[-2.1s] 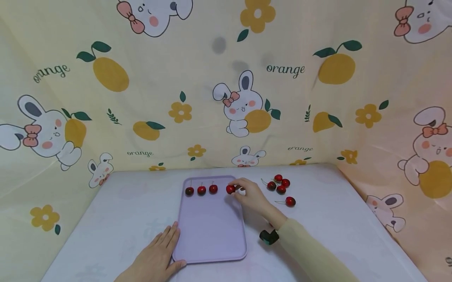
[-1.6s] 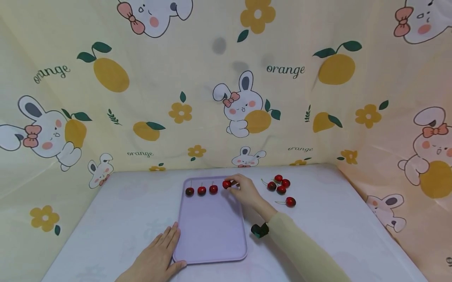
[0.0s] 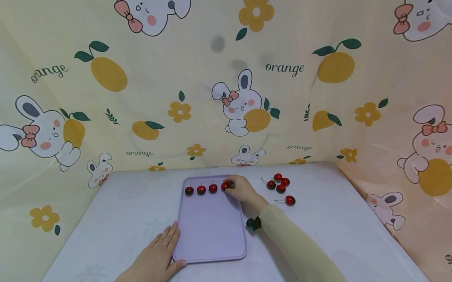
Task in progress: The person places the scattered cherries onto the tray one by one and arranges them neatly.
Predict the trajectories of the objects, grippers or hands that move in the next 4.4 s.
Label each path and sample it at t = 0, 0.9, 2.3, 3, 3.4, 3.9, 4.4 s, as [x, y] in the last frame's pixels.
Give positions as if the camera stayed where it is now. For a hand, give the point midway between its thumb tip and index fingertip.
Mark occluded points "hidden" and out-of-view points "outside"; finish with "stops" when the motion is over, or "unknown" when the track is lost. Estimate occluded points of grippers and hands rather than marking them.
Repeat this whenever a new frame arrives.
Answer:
right hand: [229, 186] [228, 183] [258, 199] [277, 216] [278, 219] [279, 221] [277, 223]

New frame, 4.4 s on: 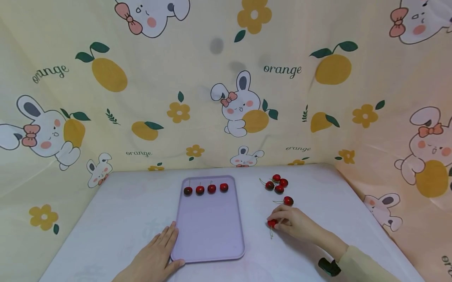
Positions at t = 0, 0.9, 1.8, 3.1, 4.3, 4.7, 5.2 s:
red cherry: [272, 223] [263, 215] [233, 204] [195, 197] [187, 206] stops
right hand: [275, 224] [264, 216] [233, 205] [199, 199] [188, 209] stops

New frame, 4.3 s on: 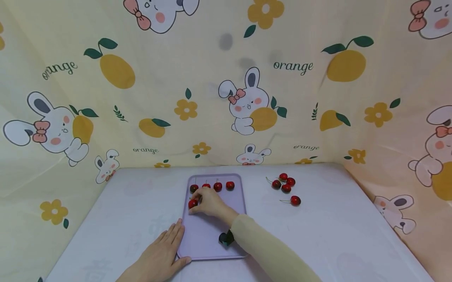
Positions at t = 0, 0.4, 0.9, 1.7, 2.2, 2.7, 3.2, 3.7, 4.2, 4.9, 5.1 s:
right hand: [194, 206] [194, 206] [194, 205] [207, 198] [228, 197] [253, 198] [276, 197] [295, 195] [300, 199] stops

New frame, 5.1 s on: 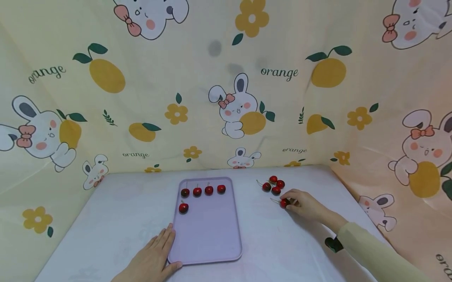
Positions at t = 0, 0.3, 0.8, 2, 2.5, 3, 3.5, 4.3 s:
red cherry: [285, 203] [282, 202] [272, 195] [233, 187] [218, 194] [207, 203] [201, 206] [197, 208]
right hand: [287, 203] [285, 202] [275, 195] [236, 189] [220, 195] [209, 203] [203, 208] [198, 209]

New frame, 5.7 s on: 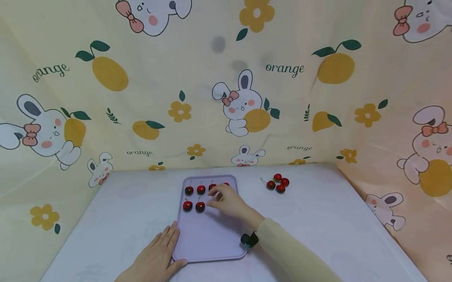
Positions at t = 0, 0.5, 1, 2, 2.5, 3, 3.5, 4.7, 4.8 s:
red cherry: [280, 189] [280, 189] [280, 189] [280, 189] [280, 189] [280, 188] [280, 189] [265, 184] [263, 184]
right hand: [212, 200] [234, 193] [253, 189] [283, 183] [285, 185] [283, 189] [283, 189] [268, 185] [265, 186]

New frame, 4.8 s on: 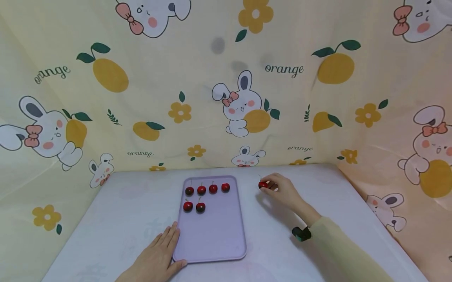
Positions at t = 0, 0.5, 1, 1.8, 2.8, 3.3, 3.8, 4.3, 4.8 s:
red cherry: [263, 185] [247, 188] [231, 194] [217, 203] [214, 206] stops
right hand: [265, 186] [248, 188] [233, 195] [218, 203] [215, 208] [215, 207] [222, 200] [241, 192] [260, 188]

